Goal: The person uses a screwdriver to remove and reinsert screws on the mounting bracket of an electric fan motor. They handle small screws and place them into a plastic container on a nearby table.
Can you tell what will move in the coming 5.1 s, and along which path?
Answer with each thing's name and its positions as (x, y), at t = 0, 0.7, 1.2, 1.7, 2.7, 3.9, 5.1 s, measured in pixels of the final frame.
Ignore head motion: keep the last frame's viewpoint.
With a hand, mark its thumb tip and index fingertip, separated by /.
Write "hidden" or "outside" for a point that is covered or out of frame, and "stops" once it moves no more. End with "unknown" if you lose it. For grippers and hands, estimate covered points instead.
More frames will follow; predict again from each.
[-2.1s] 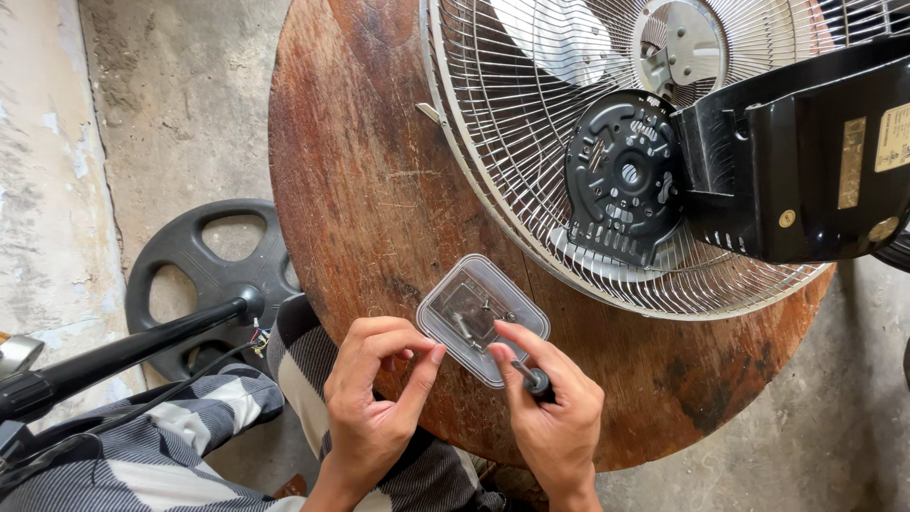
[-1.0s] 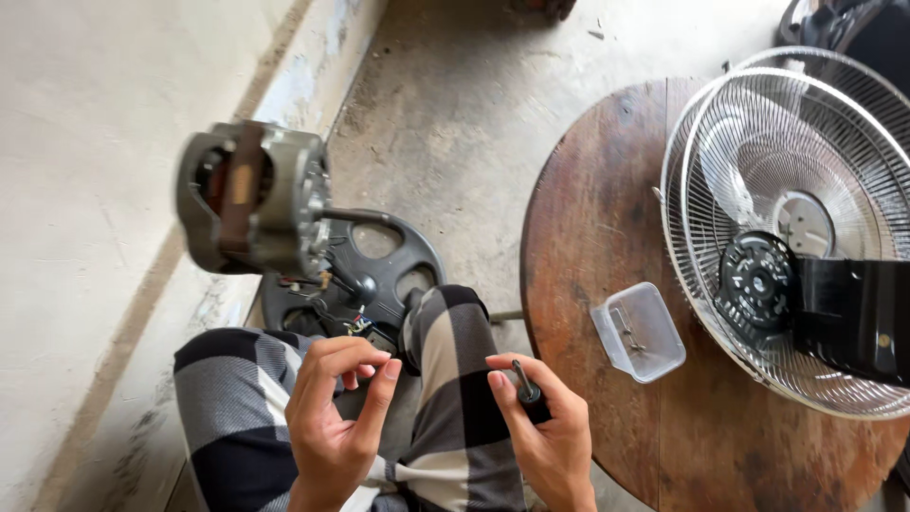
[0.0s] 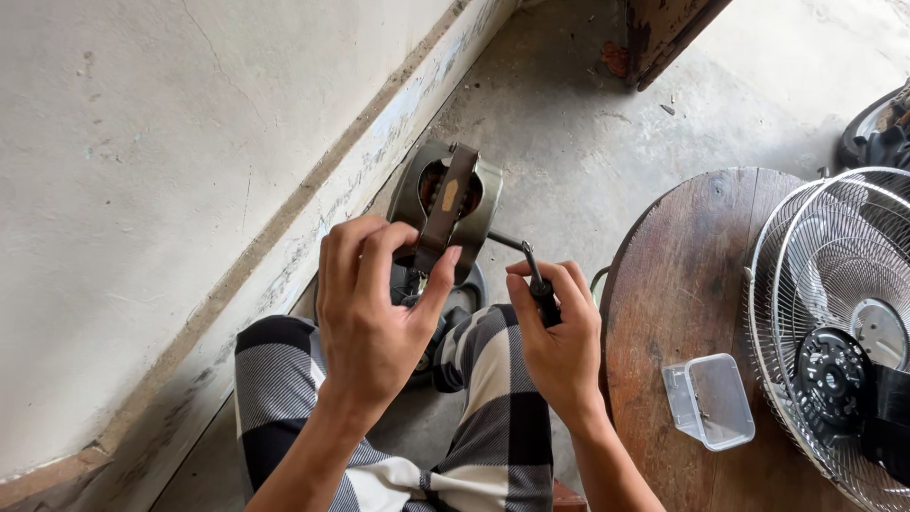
black-handled screwdriver: (540, 289) (548, 248) (535, 253) (528, 274) (515, 311) (349, 308) (348, 271)
grey metal fan motor: (446, 203) (442, 213) (442, 217) (436, 219) (435, 218) (431, 212) (422, 213)
left hand: (454, 254)/(412, 238) (412, 231)/(396, 205) (461, 318)/(399, 248) (397, 306)/(389, 291) (364, 285)/(343, 268) (342, 338)/(325, 312) (355, 298)/(336, 264)
right hand: (514, 280)/(516, 268) (531, 248)/(531, 233) (509, 253)/(525, 208) (499, 277)/(518, 231) (511, 305)/(508, 274) (482, 264)/(484, 233) (464, 256)/(461, 236)

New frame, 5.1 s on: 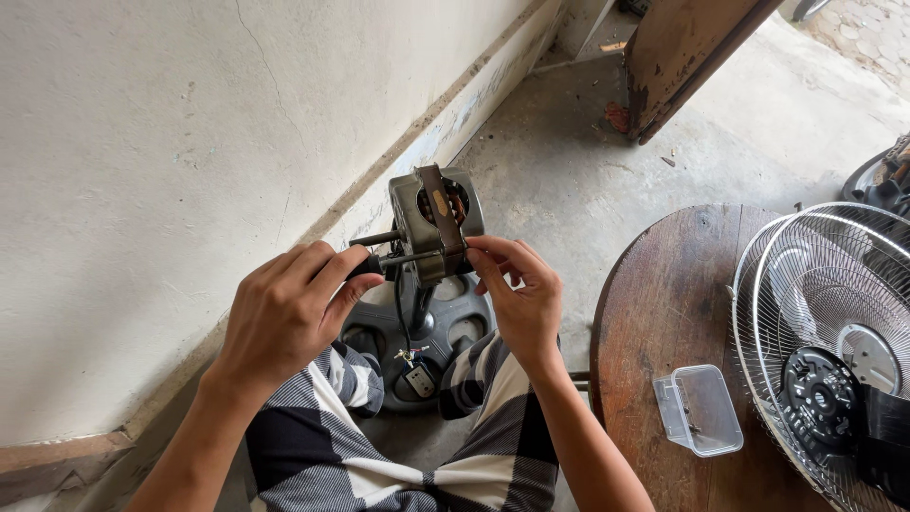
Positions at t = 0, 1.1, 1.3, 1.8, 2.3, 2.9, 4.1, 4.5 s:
left hand: (377, 287)/(363, 258) (372, 268)/(373, 268) (386, 285)/(366, 261) (381, 295)/(364, 275) (370, 288)/(370, 269) (356, 285)/(361, 267) (389, 285)/(373, 263) (378, 282)/(372, 262)

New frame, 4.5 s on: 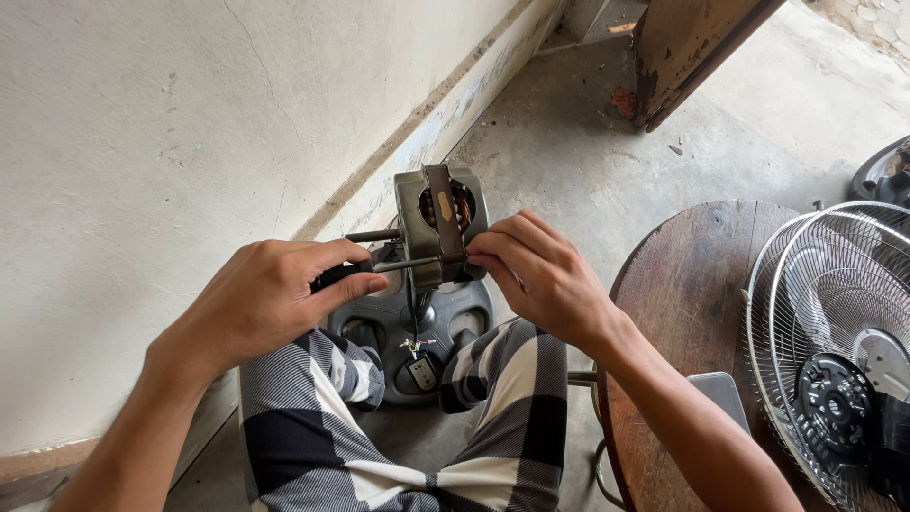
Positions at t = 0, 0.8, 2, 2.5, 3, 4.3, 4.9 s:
left hand: (372, 294)/(366, 270) (383, 297)/(358, 268) (380, 283)/(371, 264) (387, 285)/(367, 266) (390, 290)/(375, 256) stops

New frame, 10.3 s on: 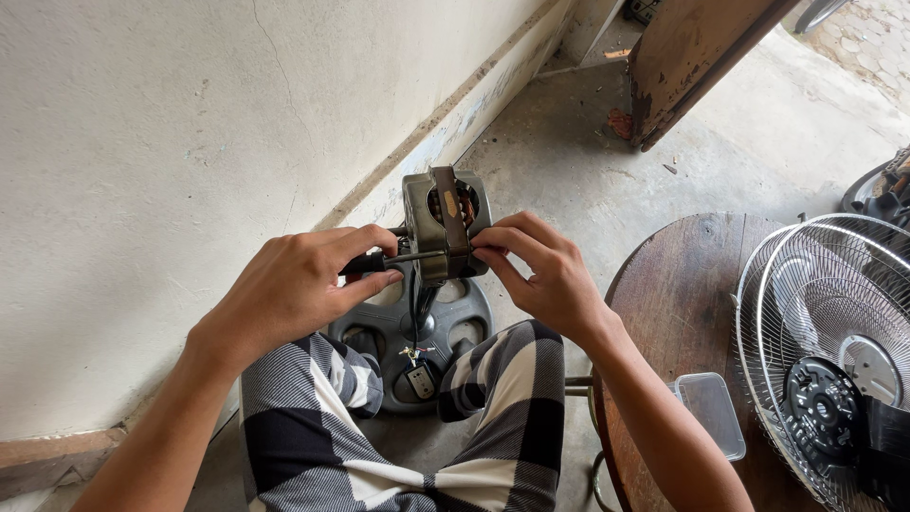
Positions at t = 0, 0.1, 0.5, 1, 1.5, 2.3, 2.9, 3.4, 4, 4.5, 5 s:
left hand: (393, 289)/(394, 248) (390, 289)/(391, 251) (393, 283)/(387, 259) (392, 283)/(390, 258) (391, 285)/(386, 261) (402, 282)/(394, 265) (401, 280)/(391, 267) (392, 289)/(382, 255) stops

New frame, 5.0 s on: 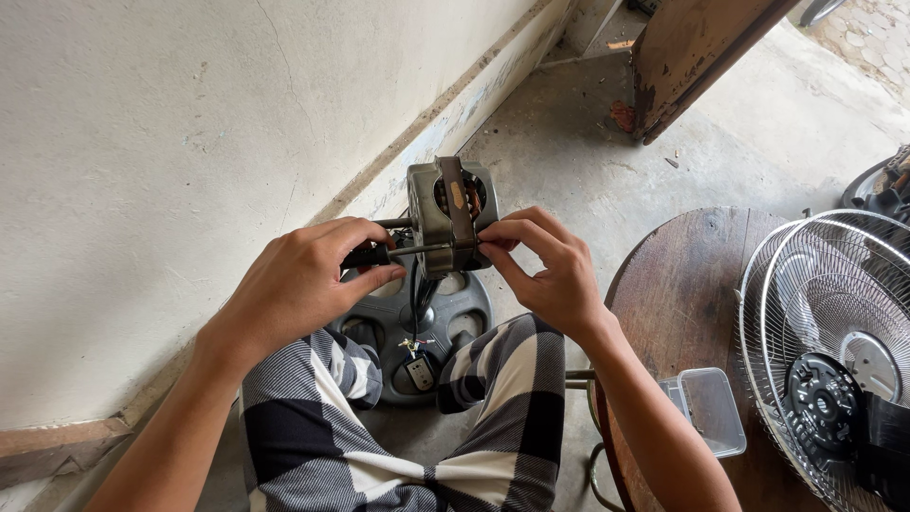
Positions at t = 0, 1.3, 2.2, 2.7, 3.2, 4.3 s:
left hand: (395, 283)/(386, 253) (395, 285)/(390, 256) (400, 282)/(386, 265) (399, 282)/(397, 257) (398, 279)/(396, 270) (401, 271)/(396, 265)

